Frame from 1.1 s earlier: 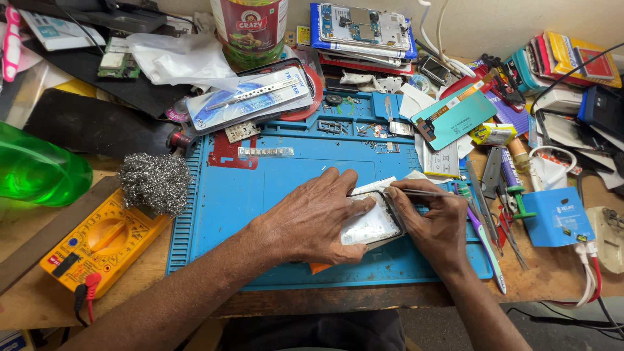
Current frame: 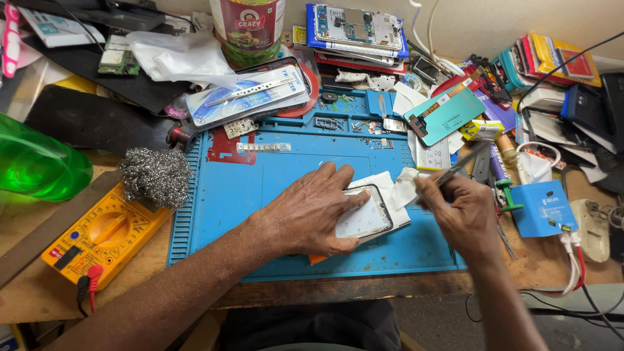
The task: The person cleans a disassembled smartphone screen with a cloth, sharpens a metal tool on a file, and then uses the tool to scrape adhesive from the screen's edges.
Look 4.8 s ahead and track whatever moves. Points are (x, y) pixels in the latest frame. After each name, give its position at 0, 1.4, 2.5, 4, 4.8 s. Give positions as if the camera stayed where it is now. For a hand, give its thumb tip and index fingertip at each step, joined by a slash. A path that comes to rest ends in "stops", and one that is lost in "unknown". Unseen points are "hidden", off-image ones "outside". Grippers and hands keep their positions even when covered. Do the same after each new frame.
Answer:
thin metal scraping tool: (453, 170) (424, 239) (424, 239) (429, 211) (420, 200)
left hand: (352, 246)/(363, 196) (347, 246)/(360, 201) (348, 246)/(363, 199) (342, 248)/(359, 202) (348, 252)/(348, 209)
right hand: (414, 181)/(414, 189) (381, 196)/(385, 193) (400, 178)/(401, 170) (399, 208)/(403, 191) (385, 199)/(391, 187)

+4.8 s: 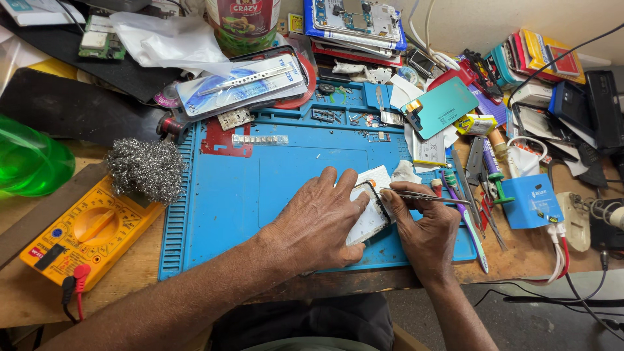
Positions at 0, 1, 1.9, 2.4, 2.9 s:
thin metal scraping tool: (425, 197) (417, 197) (410, 192) stops
right hand: (387, 196)/(393, 184) (383, 191)/(388, 184) (382, 190)/(387, 185) (381, 189)/(386, 183) (371, 187)/(375, 178)

